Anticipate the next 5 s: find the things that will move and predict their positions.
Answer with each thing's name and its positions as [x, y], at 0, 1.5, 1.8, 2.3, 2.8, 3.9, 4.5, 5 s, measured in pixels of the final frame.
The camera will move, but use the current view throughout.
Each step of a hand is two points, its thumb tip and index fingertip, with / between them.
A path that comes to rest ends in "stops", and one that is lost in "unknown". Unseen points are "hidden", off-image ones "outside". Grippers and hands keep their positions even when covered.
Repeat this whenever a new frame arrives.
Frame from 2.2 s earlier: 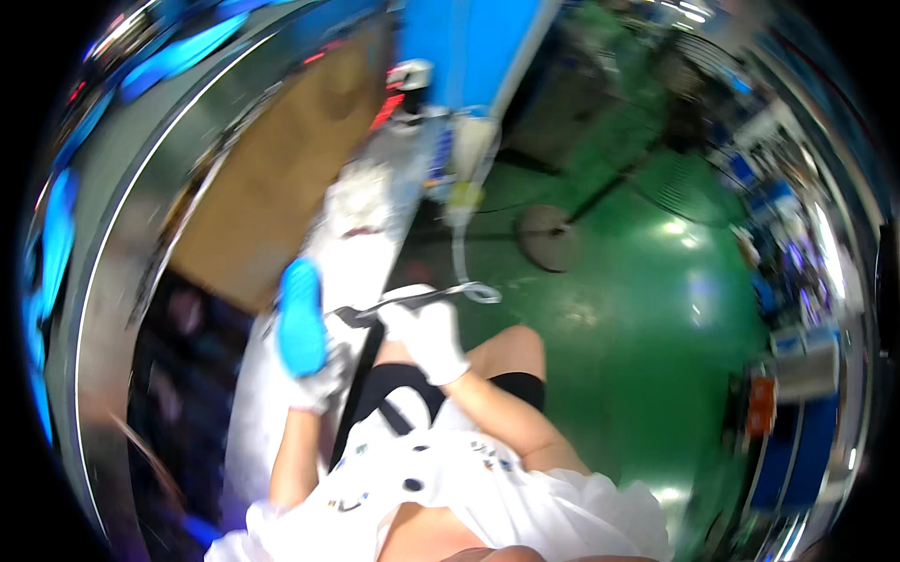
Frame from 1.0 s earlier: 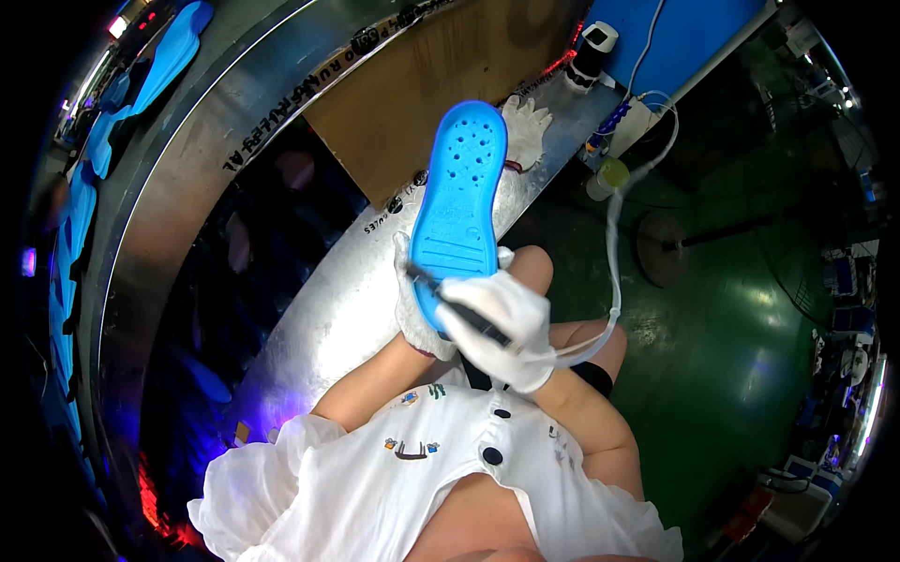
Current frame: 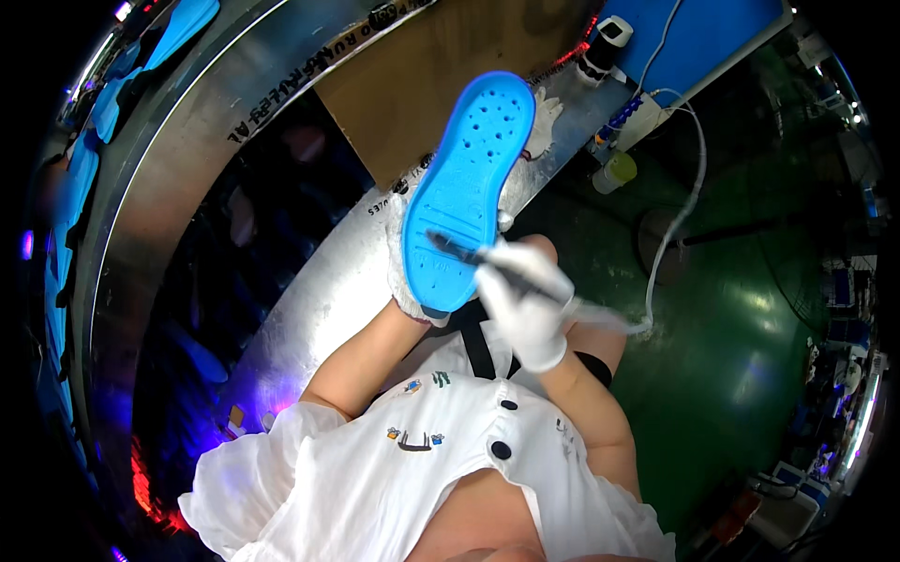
black glue brush with hose: [495, 268] [514, 287] [522, 288] [553, 265] [553, 281] [555, 238] [466, 281] [456, 306]
blue shoe sole: [463, 194] [473, 224] [466, 210] [439, 184] hidden hidden hidden hidden
blue shoe sole: hidden hidden hidden [198, 6] [198, 6] [416, 237] [443, 212] [455, 202]
left hand: [442, 211]/[489, 206] [460, 169]/[482, 160] [456, 150]/[480, 148] [394, 118]/[443, 158] outside [378, 256]/[409, 255] [390, 229]/[454, 215] [387, 230]/[475, 228]
right hand: [487, 263]/[492, 244] [498, 306]/[483, 286] [510, 303]/[491, 282] [521, 289]/[520, 271] [525, 288]/[531, 262] [548, 235]/[552, 223] [463, 277]/[466, 263] [452, 298]/[454, 286]

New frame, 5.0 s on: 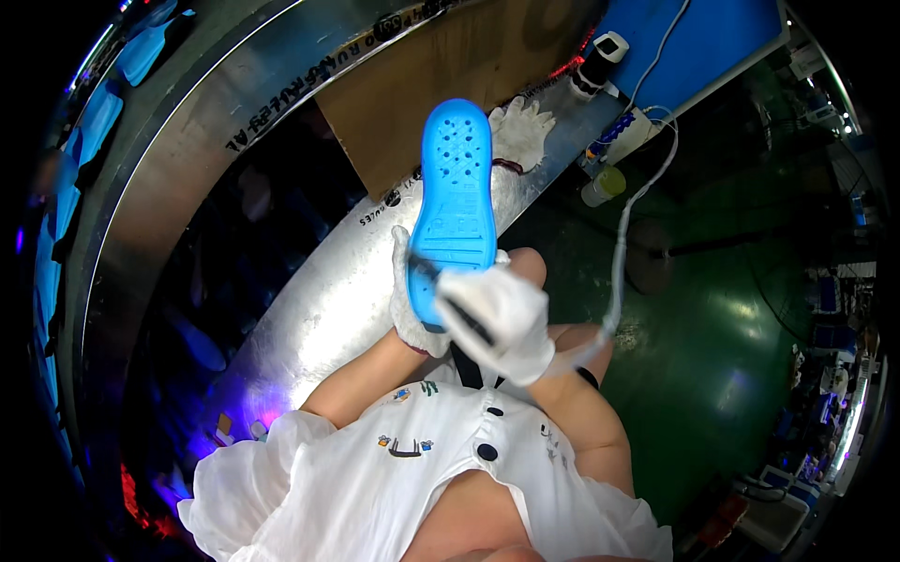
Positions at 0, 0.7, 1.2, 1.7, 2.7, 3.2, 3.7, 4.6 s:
black glue brush with hose: [457, 305] [503, 283] [480, 323] [486, 335] [541, 289] [538, 307] [547, 276] [567, 246]
blue shoe sole: [454, 208] [438, 199] [487, 230] [496, 241] [481, 199] [454, 183] outside outside
blue shoe sole: [143, 51] [143, 51] [143, 51] [143, 51] [143, 51] [143, 51] [143, 51] [424, 203]
left hand: [386, 233]/[473, 233] [376, 214]/[470, 212] [412, 191]/[473, 213] [448, 208]/[459, 217] [419, 143]/[449, 177] [375, 172]/[451, 174] unknown
right hand: [453, 297]/[455, 285] [462, 293]/[471, 278] [460, 327]/[457, 310] [465, 328]/[459, 310] [531, 302]/[517, 271] [505, 314]/[510, 286] [527, 287]/[532, 261] [552, 245]/[558, 230]

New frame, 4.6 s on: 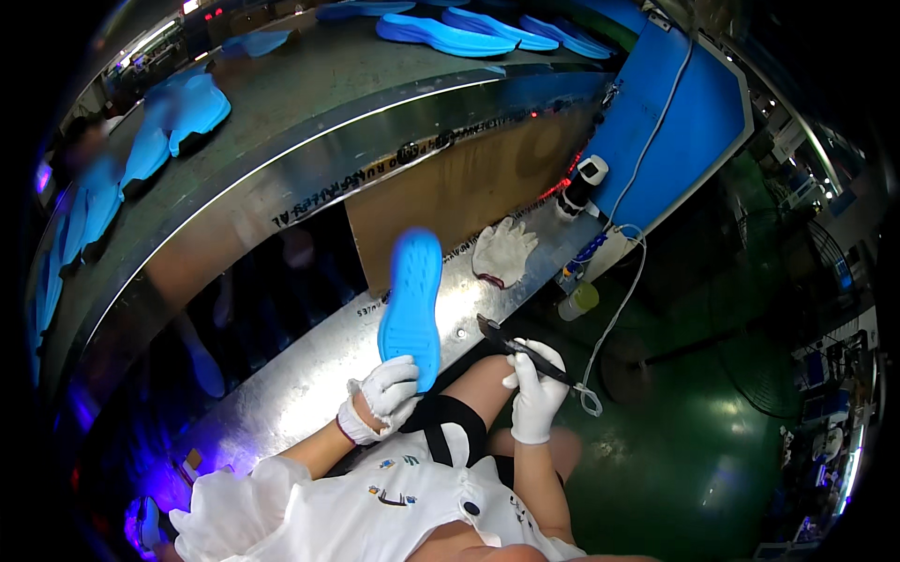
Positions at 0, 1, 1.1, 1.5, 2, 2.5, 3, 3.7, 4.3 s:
black glue brush with hose: [532, 357] [465, 345] [450, 360] [438, 392] [429, 413] [440, 406] [457, 390] [479, 414] [492, 411]
blue shoe sole: [412, 309] [455, 323] [454, 325] [444, 317] [444, 310] [450, 318] [470, 345] [460, 322] [439, 292]
left hand: [414, 400]/[415, 391] [396, 330]/[450, 331] [396, 331]/[451, 332] [424, 339]/[457, 334] [401, 320]/[462, 329] [387, 297]/[460, 319] [447, 293]/[460, 311] [435, 262]/[451, 266] [392, 220]/[445, 264]
right hand: [518, 356]/[525, 343] [455, 349]/[462, 335] [445, 359]/[450, 345] [436, 379]/[440, 367] [426, 400]/[431, 387] [434, 407]/[432, 394] [441, 400]/[436, 385] [471, 404]/[456, 386] [483, 412]/[474, 392]

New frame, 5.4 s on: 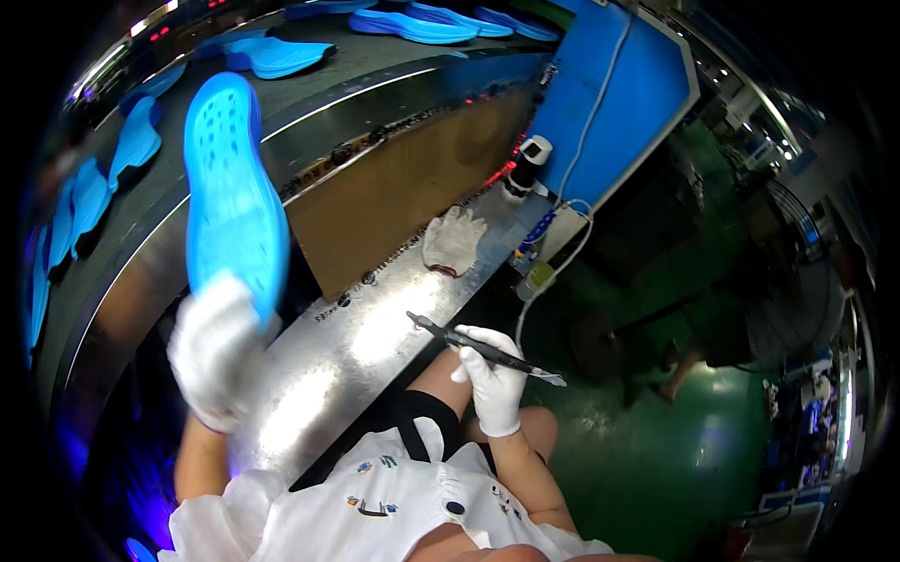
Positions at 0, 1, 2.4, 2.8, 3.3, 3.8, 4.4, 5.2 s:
black glue brush with hose: [485, 350] [461, 345] [412, 366] [407, 378] [392, 404] [417, 407] [449, 375] [490, 370]
blue shoe sole: [232, 197] [383, 314] [384, 289] [384, 284] [421, 317] [429, 329] [423, 306] [339, 269]
left hand: [253, 330]/[251, 313] [352, 328]/[399, 329] [328, 320]/[401, 313] [318, 311]/[392, 306] [348, 293]/[396, 305] [365, 310]/[377, 320] [362, 280]/[378, 293] [244, 299]/[325, 278]
right hand: [461, 350]/[466, 331] [445, 344]/[450, 333] [394, 369]/[397, 355] [387, 379]/[391, 362] [391, 406]/[384, 391] [416, 404]/[404, 388] [448, 384]/[426, 363] [468, 391]/[484, 352]

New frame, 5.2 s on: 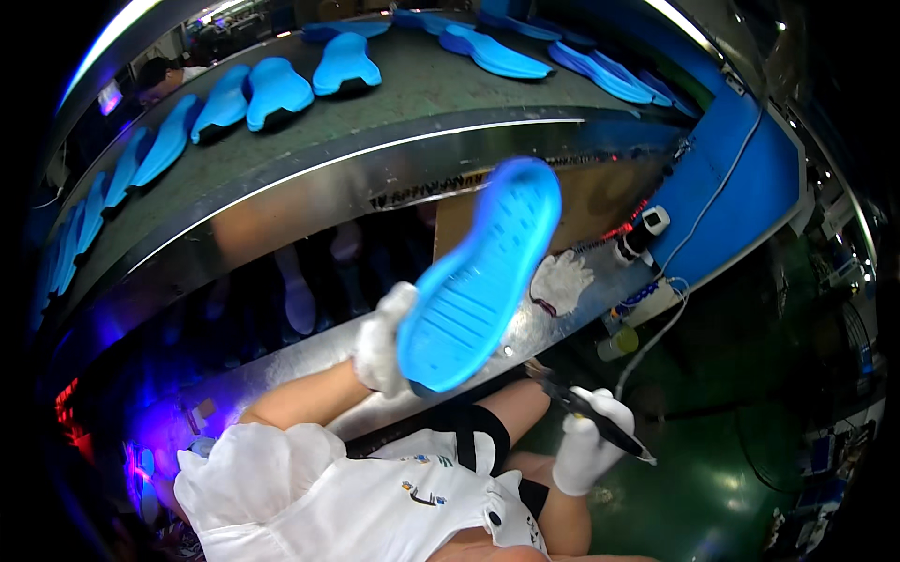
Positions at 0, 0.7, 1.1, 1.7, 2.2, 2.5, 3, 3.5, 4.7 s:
black glue brush with hose: [588, 412] [551, 405] [584, 386] [559, 377] [504, 379] [508, 380] [482, 413] [490, 411] [538, 396]
blue shoe sole: [478, 277] [556, 57] stops
blue shoe sole: [346, 66] [353, 54] [429, 216] [468, 325] [501, 325] [507, 334] [508, 324] [511, 318] [532, 347]
left hand: [396, 271]/[467, 281] [367, 101]/[354, 93] [440, 357]/[442, 341] [424, 318]/[473, 341] [446, 324]/[501, 335] [451, 336]/[510, 353] [439, 329]/[506, 343] [438, 306]/[507, 329] [504, 292]/[499, 315]
right hand: [565, 423]/[586, 395] [535, 406]/[546, 386] [571, 381]/[577, 368] [557, 376]/[561, 368] [501, 369]/[511, 362] [508, 370]/[518, 359] [479, 401]/[488, 387] [479, 403]/[488, 390] [517, 404]/[518, 384]

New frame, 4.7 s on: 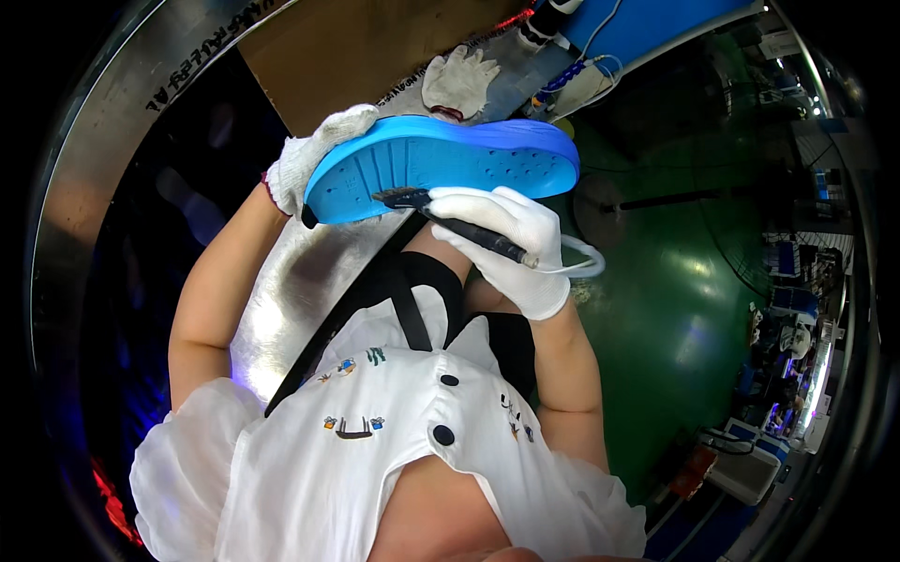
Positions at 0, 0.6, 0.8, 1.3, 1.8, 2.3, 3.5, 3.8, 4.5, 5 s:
black glue brush with hose: [464, 229] [463, 257] [499, 245] [495, 212] [479, 219] [501, 193] [402, 249] [398, 269] [435, 234] [435, 246]
blue shoe sole: [439, 166] [434, 154] [437, 145] hidden hidden hidden hidden hidden hidden hidden
blue shoe sole: hidden hidden hidden hidden hidden [357, 161] [400, 153] [392, 149] [394, 152] [429, 151]
left hand: [372, 111]/[378, 142] [374, 100]/[395, 125] [363, 86]/[393, 121] unknown
right hand: [440, 249]/[431, 223] [463, 251]/[451, 228] [480, 235]/[476, 212] [461, 230]/[471, 198] [439, 233]/[442, 210] [484, 194]/[493, 175] [398, 235]/[404, 217] [392, 257]/[400, 239] [413, 247]/[418, 229] [418, 262]/[417, 245]

